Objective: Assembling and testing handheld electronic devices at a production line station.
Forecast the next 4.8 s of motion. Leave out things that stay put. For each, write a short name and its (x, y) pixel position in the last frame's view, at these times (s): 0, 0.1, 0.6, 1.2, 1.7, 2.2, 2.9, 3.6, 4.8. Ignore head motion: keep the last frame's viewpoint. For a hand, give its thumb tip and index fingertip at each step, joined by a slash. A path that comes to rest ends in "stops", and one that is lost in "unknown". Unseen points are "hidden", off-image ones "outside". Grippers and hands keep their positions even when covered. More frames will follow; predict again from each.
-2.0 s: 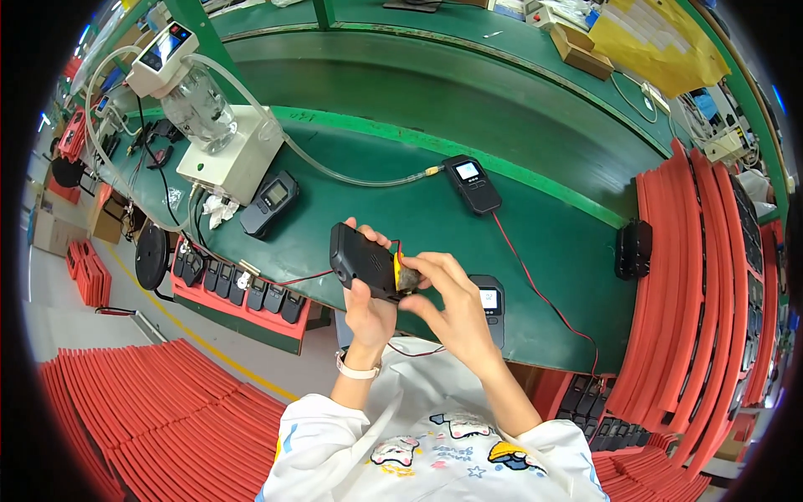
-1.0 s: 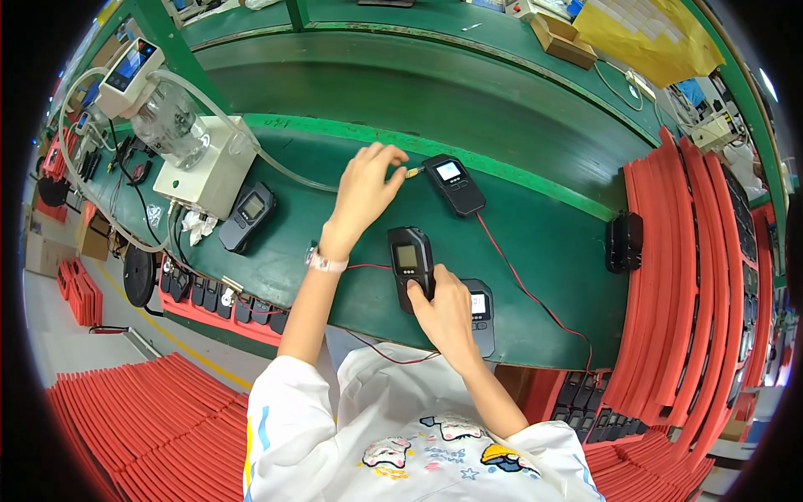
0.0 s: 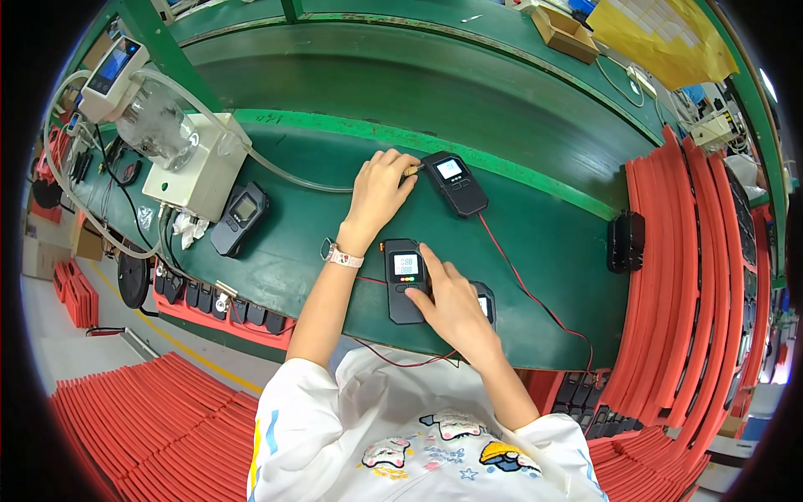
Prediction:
black handheld tester: (455, 183) (455, 183) (456, 185) (456, 185) (456, 185) (456, 184) (533, 222) (545, 234) (546, 225)
black handheld tester: (483, 311) (483, 311) (483, 311) (483, 311) (483, 311) (483, 311) (483, 311) (464, 225) (456, 229)
clear hose with brass nozzle: (296, 181) (295, 181) (296, 181) (300, 176) (301, 176) (298, 177) (308, 168) (314, 174) (311, 182)
left hand: (414, 177)/(414, 166) (413, 177)/(413, 165) (416, 176)/(413, 167) (415, 173)/(415, 157) (415, 172)/(415, 154) (414, 172)/(414, 156) (416, 172)/(422, 151) (421, 201)/(432, 184) (418, 208)/(426, 194)
right hand: (415, 294)/(427, 251) (428, 275)/(442, 235) (451, 219)/(480, 174) (454, 218)/(481, 182) unknown

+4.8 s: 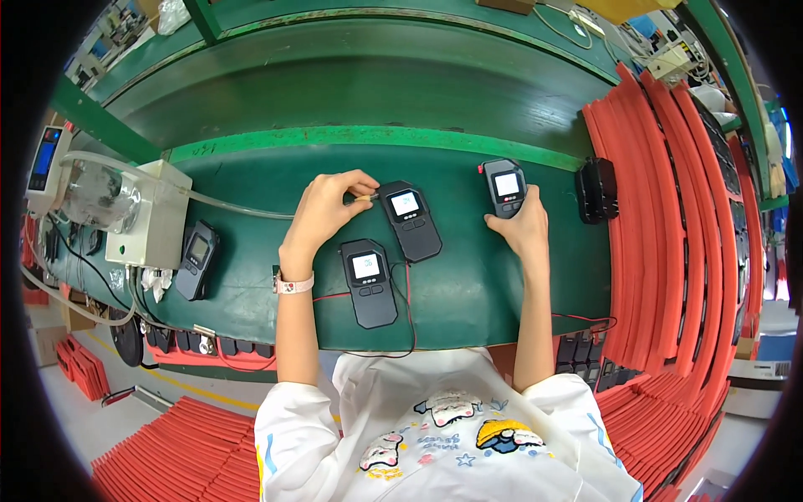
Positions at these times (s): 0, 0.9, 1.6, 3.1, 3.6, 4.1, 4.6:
black handheld tester: (507, 191) (726, 367) (727, 347) hidden hidden hidden hidden
black handheld tester: hidden hidden hidden (482, 241) (492, 267) (518, 263) (520, 261)
clear hose with brass nozzle: (245, 211) (220, 197) (218, 212) (255, 224) (255, 224) (243, 224) (239, 224)
green dummy battery plug with red wire: hidden (507, 214) (507, 214) (515, 236) (517, 275) hidden hidden
left hand: (367, 202)/(373, 186) (363, 196)/(368, 180) (362, 190)/(366, 175) (484, 229)/(462, 204) (478, 246)/(472, 221) (367, 192)/(365, 182) (357, 212)/(354, 206)
right hand: (489, 218)/(517, 194) (735, 350)/(740, 350) (730, 347)/(730, 342) (514, 253)/(535, 226) (498, 289)/(520, 266) (524, 270)/(527, 261) (530, 265)/(527, 264)

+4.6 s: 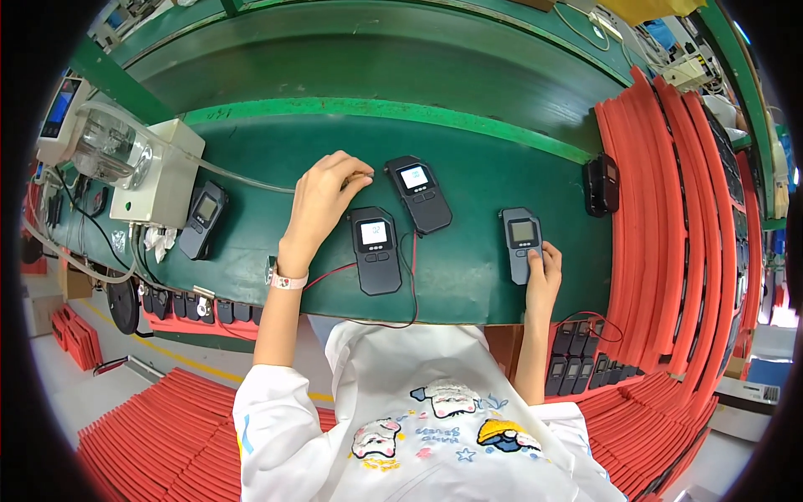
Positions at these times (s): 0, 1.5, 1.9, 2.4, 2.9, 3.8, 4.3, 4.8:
black handheld tester: (419, 193) (414, 190) (446, 194) (632, 275) (715, 366) hidden hidden hidden
clear hose with brass nozzle: (251, 182) (234, 209) (236, 210) (210, 199) (206, 194) (221, 198) (245, 214) (245, 214)
yellow dummy battery plug with red wire: hidden hidden hidden (462, 243) (462, 243) (462, 243) (443, 249) (447, 274)
left hand: (367, 182)/(365, 177) (348, 226)/(345, 216) (345, 227)/(342, 217) (333, 225)/(332, 215) (331, 219)/(332, 212) (354, 200)/(357, 189) (607, 207)/(608, 185) (611, 187)/(608, 154)
right hand: (533, 251)/(529, 250) (408, 222)/(428, 184) (433, 236)/(461, 199) (617, 301)/(678, 267) (711, 374)/(706, 371) (724, 370)/(738, 368) (444, 255)/(446, 248) (446, 279)/(432, 259)

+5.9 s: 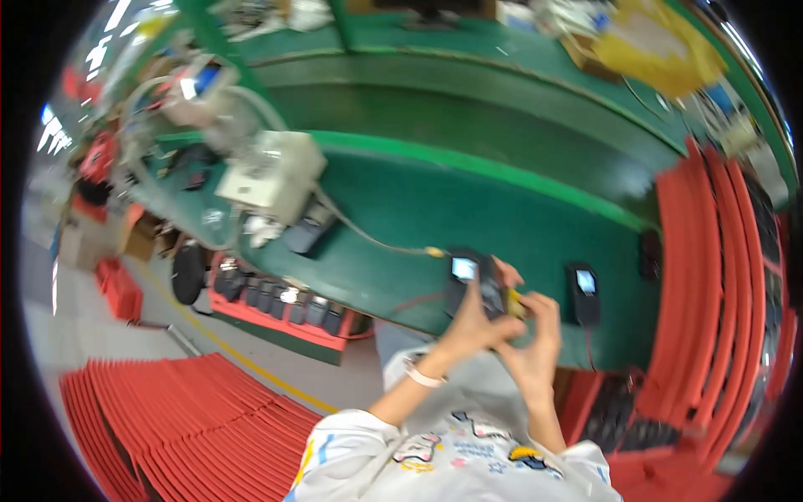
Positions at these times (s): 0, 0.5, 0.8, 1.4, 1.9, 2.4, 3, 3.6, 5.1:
black handheld tester: (585, 294) (585, 294) (585, 294) (585, 294) (585, 294) (585, 292) (574, 273) (563, 248) (509, 214)
black handheld tester: (492, 289) (518, 279) (551, 276) (545, 304) (532, 319) stops
clear hose with brass nozzle: (354, 228) (354, 228) (354, 228) (344, 223) (350, 221) (349, 218) (353, 216) (360, 202) (378, 203)
left hand: (520, 324)/(505, 271) (546, 300)/(528, 255) (545, 295)/(535, 254) (447, 248)/(451, 238) (443, 257)/(444, 249) (439, 257)/(440, 249) (443, 256)/(443, 249) (455, 223)/(454, 215) (461, 236)/(449, 242)
right hand: (500, 330)/(522, 305) (530, 303)/(543, 284) (559, 288)/(563, 270) (555, 310)/(554, 302) (539, 328)/(545, 330) (568, 311)/(598, 286) (556, 294)/(588, 265) (545, 269)/(576, 238) (455, 307)/(488, 250)

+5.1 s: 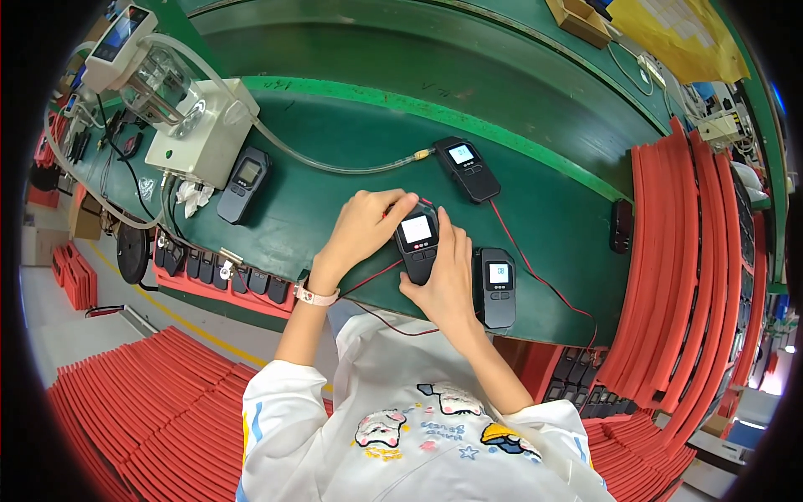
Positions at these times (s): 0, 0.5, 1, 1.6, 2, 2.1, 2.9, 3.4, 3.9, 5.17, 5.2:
black handheld tester: (418, 242) (413, 247) (293, 217) (267, 212) stops
black handheld tester: (621, 226) (621, 226) (621, 226) (622, 217) (522, 226) (449, 246) (381, 252) (369, 290) (406, 252) (423, 255) (425, 255)
yellow dummy battery plug with red wire: hidden hidden (434, 253) (434, 253) (427, 251) (425, 251) (409, 247) (413, 285) hidden hidden hidden
left hand: (410, 194)/(396, 200) (414, 200)/(397, 216) (301, 181)/(291, 172) (300, 204)/(305, 191) (452, 242)/(445, 204) (434, 227)/(435, 196) (350, 230)/(374, 189) (398, 302)/(347, 217) (417, 261)/(374, 195) (407, 236)/(402, 212) (406, 235)/(403, 211)
right hand: (405, 274)/(442, 211) (395, 289)/(432, 234) (472, 268)/(479, 248) (607, 216)/(628, 209) (511, 248)/(530, 224) (454, 270)/(474, 238) (408, 267)/(416, 240) (389, 308)/(411, 269) (425, 260)/(433, 238) (454, 232)/(467, 205) (459, 220)/(475, 192)

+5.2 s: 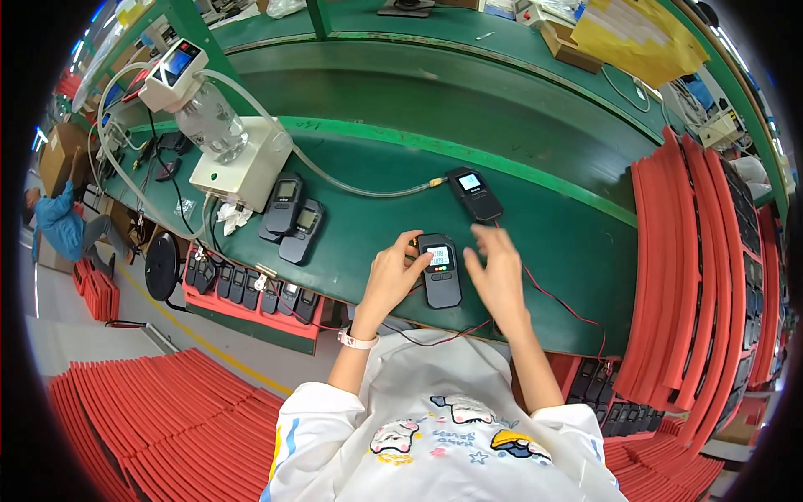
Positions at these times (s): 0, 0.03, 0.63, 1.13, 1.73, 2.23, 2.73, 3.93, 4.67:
black handheld tester: (476, 195) (476, 195) (475, 194) (476, 194) (489, 200) (561, 253) (561, 253) (576, 250) (642, 291)
black handheld tester: (506, 296) (506, 296) (506, 296) (506, 296) (506, 296) (506, 296) (475, 220) (475, 227) (475, 227)
left hand: (425, 257)/(421, 235) (425, 256)/(422, 235) (444, 183)/(441, 177) (445, 181)/(440, 176) (447, 184)/(445, 179) (447, 190)/(449, 181) (447, 209)/(448, 200) (445, 191)/(441, 191) (436, 186)/(435, 188)
right hand: (466, 251)/(478, 227) (471, 240)/(484, 215) (469, 219)/(490, 190) (469, 220)/(490, 189) (485, 226)/(510, 199) (501, 306)/(532, 271) (469, 236)/(487, 209) (555, 273)/(582, 259) (613, 311)/(669, 274)

